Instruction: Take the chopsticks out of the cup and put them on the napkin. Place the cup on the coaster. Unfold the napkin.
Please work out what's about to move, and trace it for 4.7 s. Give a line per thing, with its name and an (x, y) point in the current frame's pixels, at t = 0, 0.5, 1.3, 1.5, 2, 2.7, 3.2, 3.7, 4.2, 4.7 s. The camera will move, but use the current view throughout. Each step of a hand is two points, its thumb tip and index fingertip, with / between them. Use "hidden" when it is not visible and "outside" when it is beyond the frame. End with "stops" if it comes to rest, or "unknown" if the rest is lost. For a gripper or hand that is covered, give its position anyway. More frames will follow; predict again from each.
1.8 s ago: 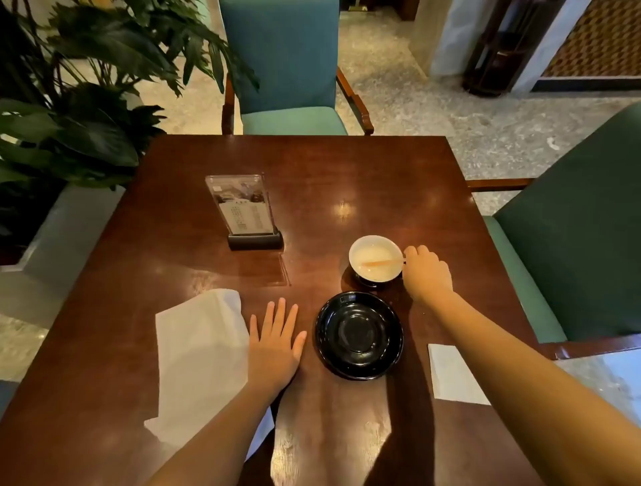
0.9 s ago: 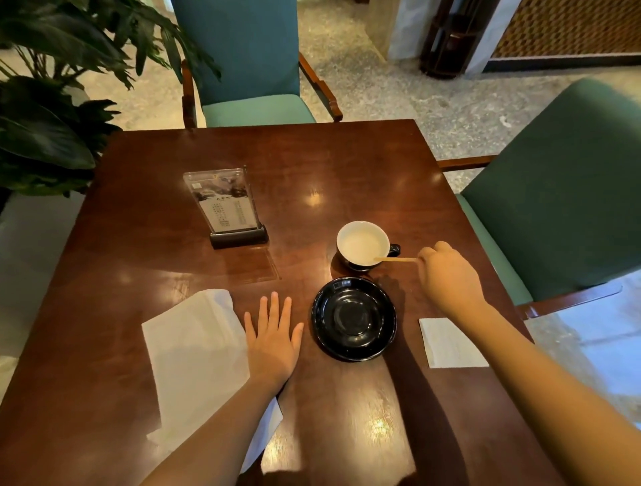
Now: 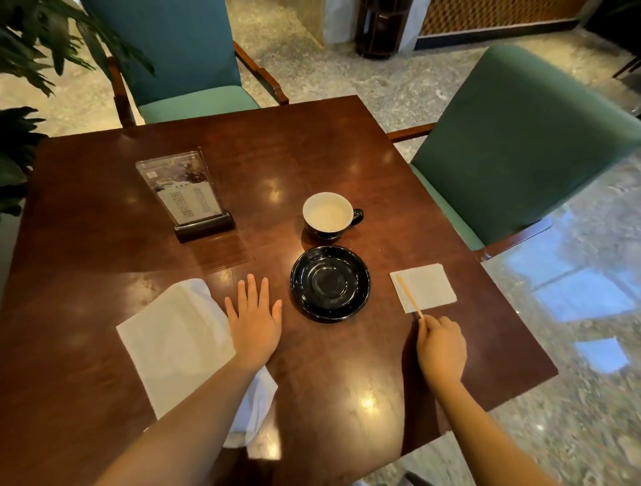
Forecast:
black cup with white interior: (329, 215) (329, 215) (330, 214) (330, 215) (337, 255) (333, 273) stops
large white cloth napkin: (184, 353) (184, 353) (184, 353) (184, 353) (184, 353) (184, 353) (184, 353) (184, 353) (198, 371) (195, 405)
left hand: (279, 298)/(262, 277) (288, 312)/(272, 291) (286, 316)/(268, 302) (286, 316)/(268, 302) (286, 317)/(268, 302) (284, 316)/(269, 305) (289, 313)/(272, 302) (282, 353)/(280, 340) (203, 443)/(182, 422) (174, 440)/(158, 436)
right hand: (425, 321)/(422, 332) (393, 262)/(394, 254) (355, 211)/(362, 224) (355, 214)/(364, 229) (363, 245)/(375, 261) (358, 261)/(372, 271) (356, 256)/(359, 267) (371, 265)/(374, 272) (286, 399)/(282, 359) (205, 469)/(231, 472)

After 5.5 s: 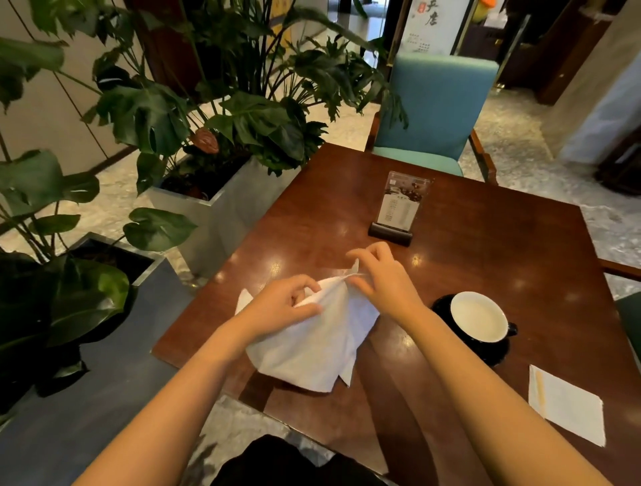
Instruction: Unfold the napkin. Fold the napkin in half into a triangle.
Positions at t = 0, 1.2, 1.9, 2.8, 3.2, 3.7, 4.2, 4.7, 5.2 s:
large white cloth napkin: (312, 336) (361, 239) (344, 197) (322, 316) (316, 310) (313, 298) (317, 288) (306, 285) (305, 295)
left hand: (322, 306)/(319, 296) (276, 151)/(287, 151) (252, 167)/(263, 164) (194, 351)/(207, 355) (319, 361)/(317, 372) (314, 335)/(318, 335) (291, 268)/(291, 269) (276, 244)/(278, 244) (273, 242)/(276, 244)
right hand: (351, 274)/(348, 260) (433, 158)/(425, 161) (441, 188)/(439, 188) (356, 393)/(359, 392) (338, 375)/(338, 376) (349, 305)/(346, 299) (329, 231)/(325, 232) (309, 207)/(305, 210) (304, 218)/(298, 223)

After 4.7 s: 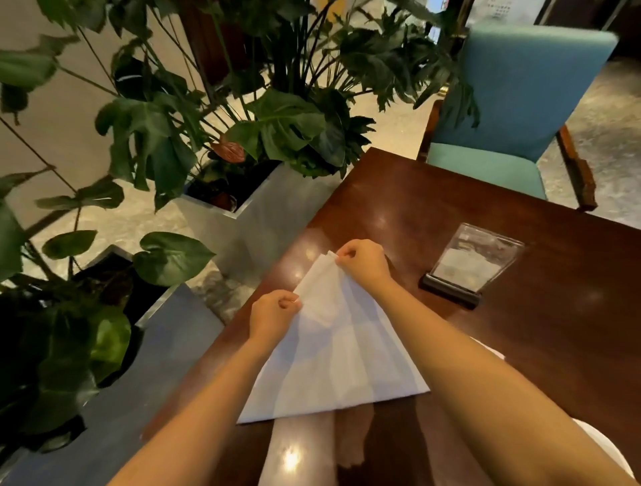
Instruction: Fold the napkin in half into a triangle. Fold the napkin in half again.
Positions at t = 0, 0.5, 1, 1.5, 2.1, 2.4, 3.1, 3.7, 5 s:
large white cloth napkin: (334, 351) (333, 356) (331, 355) (353, 334) (353, 344) (332, 330) (332, 330) (333, 332) (361, 335)
left hand: (298, 303)/(300, 303) (297, 288)/(299, 293) (296, 282)/(294, 291) (322, 314)/(320, 289) (323, 307)/(317, 283) (339, 346)/(332, 324) (229, 411)/(235, 385) (215, 459)/(228, 414) (289, 279)/(288, 270)
right hand: (343, 258)/(338, 260) (337, 257)/(330, 262) (336, 252)/(333, 254) (318, 315)/(320, 299) (426, 326)/(439, 308) (354, 346)/(356, 330) (383, 355)/(386, 325) (336, 414)/(339, 384) (356, 396)/(362, 411)

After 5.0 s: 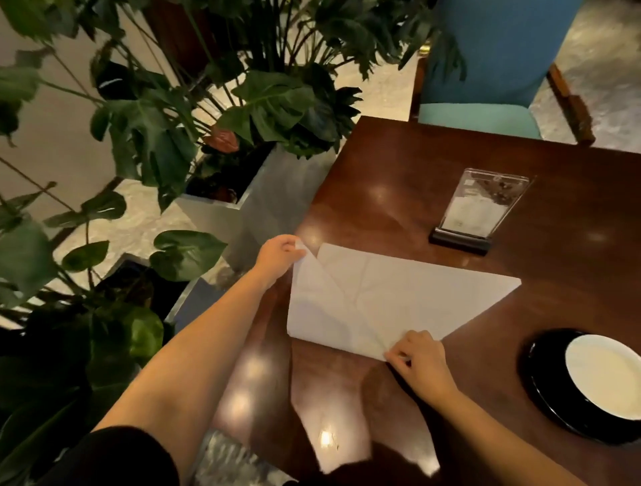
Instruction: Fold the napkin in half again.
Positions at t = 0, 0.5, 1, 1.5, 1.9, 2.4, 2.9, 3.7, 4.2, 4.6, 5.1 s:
large white cloth napkin: (381, 296) (385, 301) (386, 297) (385, 297) (387, 297) (377, 314) (372, 322) (369, 328) (358, 332) (349, 324) (335, 306)
left hand: (304, 253)/(301, 245) (323, 251)/(322, 244) (340, 294)/(337, 272) (347, 283)/(343, 261) (333, 307)/(324, 283) (311, 290)/(301, 268) (353, 381)/(350, 373) (334, 406)/(337, 392) (308, 404)/(318, 402) (321, 388)/(319, 388) (321, 374)/(316, 387)
right hand: (386, 350)/(393, 363) (391, 349)/(397, 353) (347, 334)/(352, 311) (380, 376)/(381, 344) (381, 372)/(381, 342) (354, 398)/(353, 377) (405, 408)/(385, 377) (472, 392)/(459, 384) (471, 371)/(473, 372) (445, 299)/(436, 293) (362, 239)/(354, 237)

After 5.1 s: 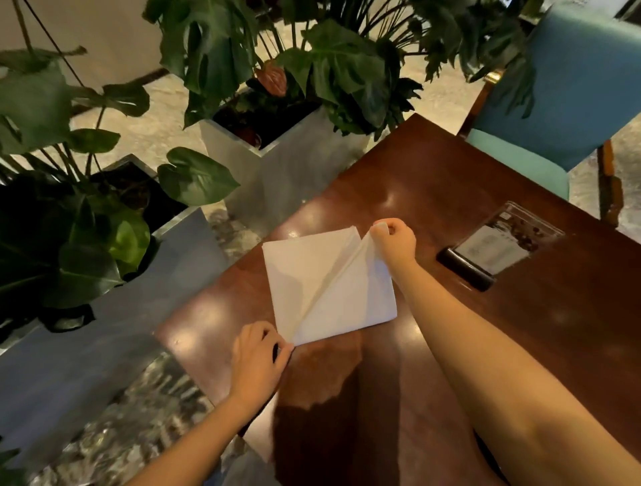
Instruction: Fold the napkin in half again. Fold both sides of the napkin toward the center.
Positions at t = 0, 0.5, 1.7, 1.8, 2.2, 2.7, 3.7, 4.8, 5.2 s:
large white cloth napkin: (329, 284) (321, 277) (325, 278) (325, 278) (325, 278) (327, 285) (334, 302) (348, 284) (340, 308)
left hand: (292, 342)/(282, 352) (302, 333)/(310, 315) (316, 338)/(310, 308) (316, 337)/(310, 309) (315, 339)/(310, 309) (318, 335)/(312, 323) (276, 271)/(276, 270) (275, 277)/(280, 269) (290, 293)/(292, 291)
right hand: (379, 230)/(372, 226) (354, 215)/(357, 209) (321, 301)/(327, 283) (326, 305)/(331, 284) (355, 261)/(362, 240) (381, 315)/(389, 314) (397, 314)/(401, 320) (412, 322)/(406, 325) (397, 327)/(398, 324)

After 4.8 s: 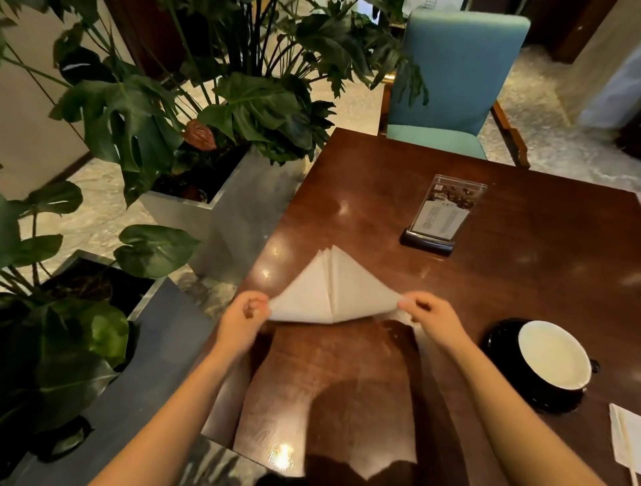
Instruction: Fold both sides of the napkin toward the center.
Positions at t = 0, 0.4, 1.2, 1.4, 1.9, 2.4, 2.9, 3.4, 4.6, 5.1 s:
large white cloth napkin: (334, 293) (335, 318) (331, 321) (331, 322) (329, 324) (340, 323) (338, 335) (358, 328) (353, 335) (356, 327)
left hand: (265, 312)/(267, 303) (284, 322)/(285, 320) (318, 288)/(319, 290) (323, 286)/(321, 285) (331, 285)/(326, 279) (328, 288)/(327, 288) (319, 306)/(322, 296) (325, 307)/(318, 305) (313, 307)/(318, 302) (310, 323)/(319, 309)
right hand: (399, 304)/(395, 308) (390, 314)/(390, 311) (341, 281)/(339, 286) (341, 283)/(342, 287) (324, 308)/(333, 293) (394, 323)/(398, 304) (401, 312)/(400, 305) (404, 274)/(400, 269) (355, 387)/(365, 385) (393, 368)/(394, 361)

